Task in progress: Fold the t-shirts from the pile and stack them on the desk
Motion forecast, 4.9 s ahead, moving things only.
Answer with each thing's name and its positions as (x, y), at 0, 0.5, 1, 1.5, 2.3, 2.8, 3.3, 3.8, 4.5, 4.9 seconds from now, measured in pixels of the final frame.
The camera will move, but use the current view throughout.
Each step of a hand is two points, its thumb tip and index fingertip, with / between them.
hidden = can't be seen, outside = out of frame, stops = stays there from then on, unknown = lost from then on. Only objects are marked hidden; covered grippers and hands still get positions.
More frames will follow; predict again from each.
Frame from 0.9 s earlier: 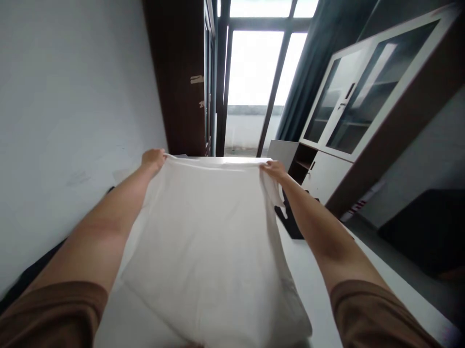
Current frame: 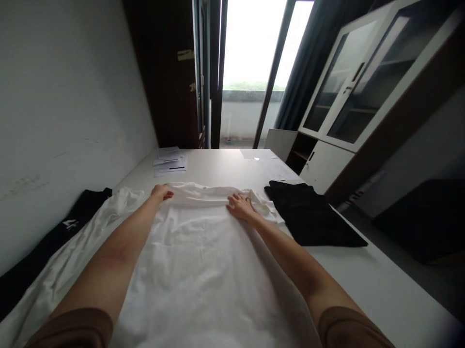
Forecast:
white t-shirt: (202, 256) (206, 240) (203, 237) (200, 240) (200, 249) (193, 254) (199, 252) (200, 247) (202, 251) (205, 245)
left hand: (173, 185)/(172, 188) (173, 183)/(174, 182) (171, 190)/(169, 181) (138, 231)/(133, 224) (102, 281)/(119, 268) (102, 294)/(96, 292) outside/(279, 343) unknown
right hand: (228, 204)/(229, 197) (223, 194)/(225, 187) (224, 193)/(226, 187) (227, 191)/(227, 188) (229, 197)/(230, 191) (230, 199)/(230, 193) (236, 211)/(234, 205) (236, 211)/(234, 205) (236, 210)/(234, 206) (235, 184)/(234, 184)

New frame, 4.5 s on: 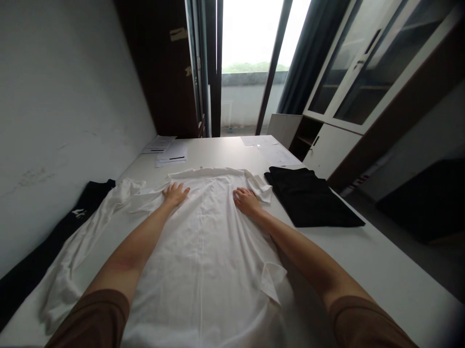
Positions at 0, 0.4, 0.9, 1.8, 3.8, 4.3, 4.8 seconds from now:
white t-shirt: (203, 237) (207, 231) (206, 228) (210, 225) (192, 234) (183, 237) (176, 234)
left hand: (189, 189)/(184, 185) (189, 182)/(183, 176) (184, 178)/(180, 173) (195, 173)/(192, 168) (261, 282)/(258, 291) (201, 296)/(211, 296) (191, 303)/(191, 290)
right hand: (235, 197)/(233, 194) (233, 172)/(232, 173) unknown

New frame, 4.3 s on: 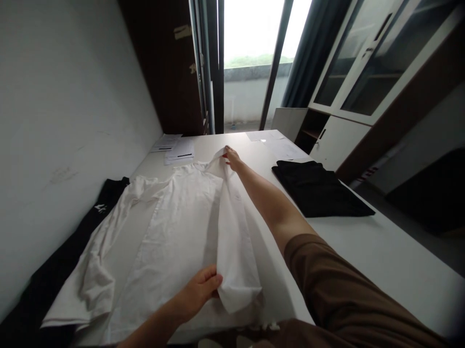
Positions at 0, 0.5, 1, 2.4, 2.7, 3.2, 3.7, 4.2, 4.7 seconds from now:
white t-shirt: (200, 227) (192, 226) (190, 227) (193, 220) (194, 222) (194, 220) (197, 213) stops
left hand: (224, 276)/(231, 278) (213, 285)/(211, 274) (247, 300)/(243, 276) (245, 276)/(245, 274) (263, 308)/(262, 304) (252, 281)/(251, 280) (232, 256)/(239, 271) (204, 229)/(208, 234) (206, 239)/(212, 245)
right hand: (227, 146)/(224, 148) (201, 157)/(199, 164) unknown

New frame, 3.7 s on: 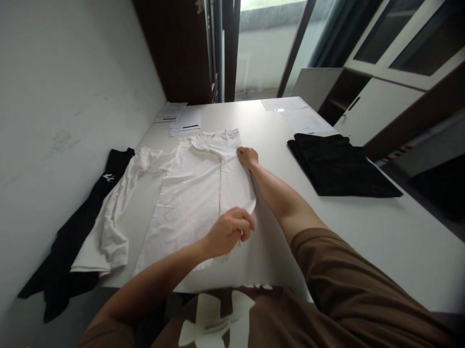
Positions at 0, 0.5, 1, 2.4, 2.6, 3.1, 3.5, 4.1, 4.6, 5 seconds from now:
white t-shirt: (203, 187) (203, 182) (203, 185) (205, 194) (205, 192) (206, 194) (206, 195) (207, 195) (198, 200) (196, 205)
left hand: (237, 229)/(244, 242) (210, 202)/(214, 207) (211, 212)/(217, 218) (261, 272)/(259, 260) (260, 272)/(257, 263) (271, 274)/(270, 270) (277, 288)/(285, 260) (227, 224)/(235, 216) (172, 193)/(169, 185) (173, 192)/(170, 187)
right hand: (241, 152)/(238, 151) (241, 152)/(238, 151) (241, 152)/(238, 151) (242, 151)/(238, 151) (242, 151)/(239, 151) (242, 152)/(239, 151) (241, 152)/(238, 151) (241, 152)/(238, 151) (202, 154)/(199, 150) (155, 156)/(157, 154)

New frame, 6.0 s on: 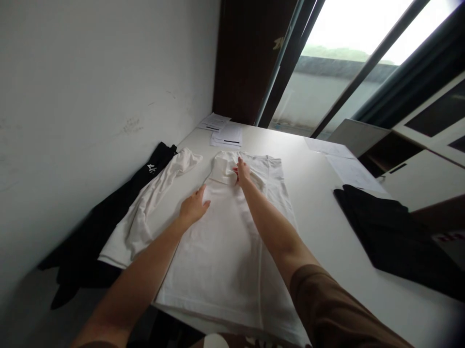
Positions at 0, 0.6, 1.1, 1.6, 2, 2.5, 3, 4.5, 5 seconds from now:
white t-shirt: (231, 220) (231, 218) (239, 219) (250, 223) (265, 221) (269, 224) (266, 225) (265, 219) (264, 220)
left hand: (208, 202)/(204, 186) (205, 202)/(202, 188) (200, 230)/(197, 231) (197, 261)/(194, 266) (272, 299)/(273, 284) (288, 332)/(304, 310) outside/(292, 342) (273, 271)/(281, 251) (272, 271)/(281, 251)
right hand: (236, 159)/(234, 165) (224, 168)/(225, 169) (248, 149)/(244, 152) (264, 139)/(262, 142) (287, 124)/(282, 131) (277, 163)/(275, 168) (289, 178)/(292, 174) (291, 174)/(290, 167) (260, 177)/(260, 171)

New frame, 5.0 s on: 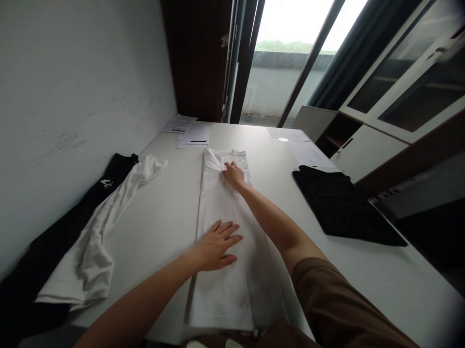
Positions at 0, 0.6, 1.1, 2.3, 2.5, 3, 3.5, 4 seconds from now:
left hand: (236, 260)/(243, 239) (236, 260)/(243, 239) (236, 259)/(243, 239) (237, 260)/(244, 239) (237, 259)/(244, 239) (246, 281)/(254, 255) (220, 234)/(226, 221) (206, 258)/(216, 241)
right hand: (224, 172)/(224, 166) (231, 182)/(228, 178) (237, 164)/(242, 168) (230, 165)/(232, 161) (217, 176)/(216, 168) (220, 184)/(219, 175) (259, 216)/(249, 210) (280, 301)/(260, 278)

